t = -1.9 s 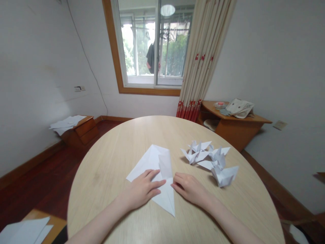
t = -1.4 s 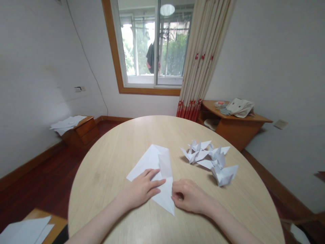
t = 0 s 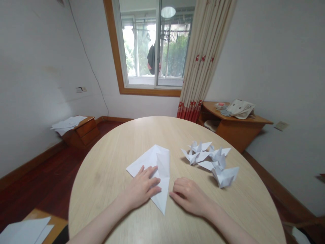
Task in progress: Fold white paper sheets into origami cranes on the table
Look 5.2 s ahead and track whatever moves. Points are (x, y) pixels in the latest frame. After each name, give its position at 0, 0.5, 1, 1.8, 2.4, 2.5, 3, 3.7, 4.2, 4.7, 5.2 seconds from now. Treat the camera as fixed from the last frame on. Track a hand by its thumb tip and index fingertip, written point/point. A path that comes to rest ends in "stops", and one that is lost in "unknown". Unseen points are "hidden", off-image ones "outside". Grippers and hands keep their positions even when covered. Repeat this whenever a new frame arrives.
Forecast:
white square paper sheet: (155, 174) (155, 172) (156, 168) (156, 167) (158, 164) (158, 164) (156, 167) (156, 170) stops
left hand: (160, 189)/(160, 183) (161, 191)/(158, 177) (161, 192)/(163, 177) (156, 205)/(169, 184) (155, 181)/(162, 176) (154, 179)/(161, 172) (154, 181)/(164, 176) (160, 181)/(161, 178) (158, 180)/(161, 161) (155, 179)/(154, 156) (152, 181)/(151, 155)
right hand: (171, 191)/(176, 200) (172, 185)/(175, 193) (176, 181)/(166, 172) (177, 179)/(170, 177) (173, 180)/(170, 183) (172, 180)/(170, 183) (171, 181)/(169, 187) (170, 186)/(166, 187) (169, 186)/(164, 186) (168, 192)/(161, 188) (168, 191)/(161, 187)

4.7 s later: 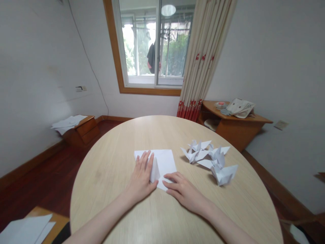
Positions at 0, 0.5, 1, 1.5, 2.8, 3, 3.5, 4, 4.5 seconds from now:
left hand: (155, 177)/(154, 155) (152, 179)/(151, 153) (153, 176)/(148, 151) (153, 175)/(150, 151) (153, 174)/(150, 153) (153, 174)/(160, 160) (157, 181)/(166, 170) (157, 181)/(161, 171) (152, 178)/(159, 168)
right hand: (167, 190)/(161, 186) (167, 189)/(161, 185) (170, 188)/(155, 185) (167, 188)/(154, 186) (170, 206)/(162, 190) (168, 191)/(162, 186) (175, 175)/(168, 174) (175, 176)/(167, 171) (174, 177)/(166, 174)

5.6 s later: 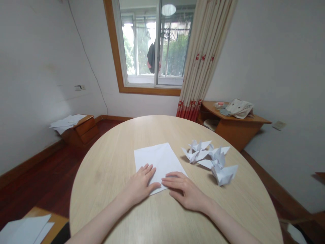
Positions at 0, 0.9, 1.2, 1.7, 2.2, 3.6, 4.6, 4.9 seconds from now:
white square paper sheet: (158, 167) (159, 166) (159, 166) (160, 166) (161, 170) (162, 172) (159, 174) (159, 174)
left hand: (159, 183)/(156, 169) (160, 188)/(157, 170) (160, 186)/(157, 170) (160, 187)/(159, 171) (156, 182)/(163, 177) (155, 187)/(169, 180) stops
right hand: (171, 191)/(160, 184) (177, 180)/(166, 176) (175, 188)/(166, 187) (179, 181)/(166, 177) (183, 176)/(170, 170) (176, 169)/(191, 155) (170, 175)/(172, 156) (170, 175)/(171, 157)

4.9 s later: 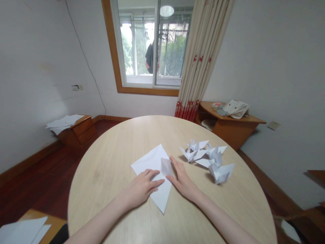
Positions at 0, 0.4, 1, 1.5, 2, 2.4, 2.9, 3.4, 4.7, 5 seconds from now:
white square paper sheet: (157, 174) (156, 172) (156, 172) (156, 172) (156, 173) (156, 173) (156, 172) (155, 170) (156, 161) (156, 161)
left hand: (156, 188)/(166, 182) (156, 186)/(165, 180) (156, 186)/(165, 180) (155, 185)/(165, 179) (155, 185)/(164, 180) (155, 185)/(164, 179) (155, 185)/(164, 180) (164, 195)/(162, 179) (152, 180)/(157, 180) (152, 173)/(156, 174)
right hand: (169, 175)/(169, 156) (170, 174)/(167, 162) (170, 177)/(176, 184) (169, 188)/(174, 194) (167, 200)/(174, 205) (167, 210)/(174, 212) (165, 208)/(174, 212) (172, 181)/(165, 177) (171, 179)/(168, 178) (171, 178)/(167, 180)

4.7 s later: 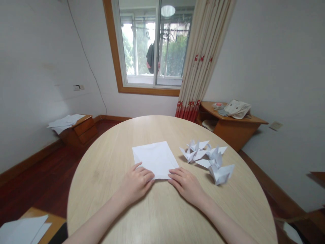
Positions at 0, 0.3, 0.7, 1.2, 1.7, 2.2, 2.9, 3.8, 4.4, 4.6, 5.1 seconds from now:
left hand: (152, 180)/(156, 180) (151, 173)/(155, 174) (154, 176)/(159, 175) (155, 179)/(160, 176) (155, 175)/(159, 173) (151, 172)/(161, 161) (152, 173)/(158, 158) (136, 164)/(140, 148) (139, 160)/(136, 152) (138, 163)/(133, 150) (133, 168)/(138, 153)
right hand: (170, 179)/(167, 178) (170, 179)/(166, 180) (168, 179)/(166, 183) (170, 180)/(163, 180) (169, 185)/(157, 183) (166, 194)/(160, 188) (177, 199)/(178, 201) (176, 173)/(168, 169) (174, 172)/(170, 163) stops

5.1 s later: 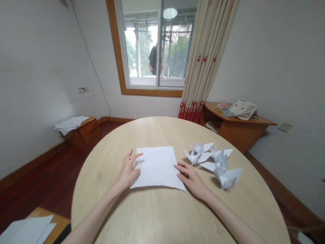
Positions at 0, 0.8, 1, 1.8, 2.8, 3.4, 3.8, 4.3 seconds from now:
white square paper sheet: (157, 167) (158, 170) (159, 172) (160, 181) (161, 189) (161, 187) (161, 187) (159, 189)
left hand: (136, 170)/(141, 155) (138, 171)/(130, 148) (140, 171)/(143, 153) (135, 157)/(146, 156) (158, 189)/(161, 181) (160, 189)/(163, 173) (159, 188)/(160, 172) (160, 191)/(157, 168)
right hand: (178, 174)/(173, 167) (180, 173)/(176, 170) (181, 171)/(180, 167) (184, 172)/(181, 169) (172, 192)/(166, 181) (169, 191)/(162, 176) (169, 192)/(163, 175) (168, 194)/(164, 176)

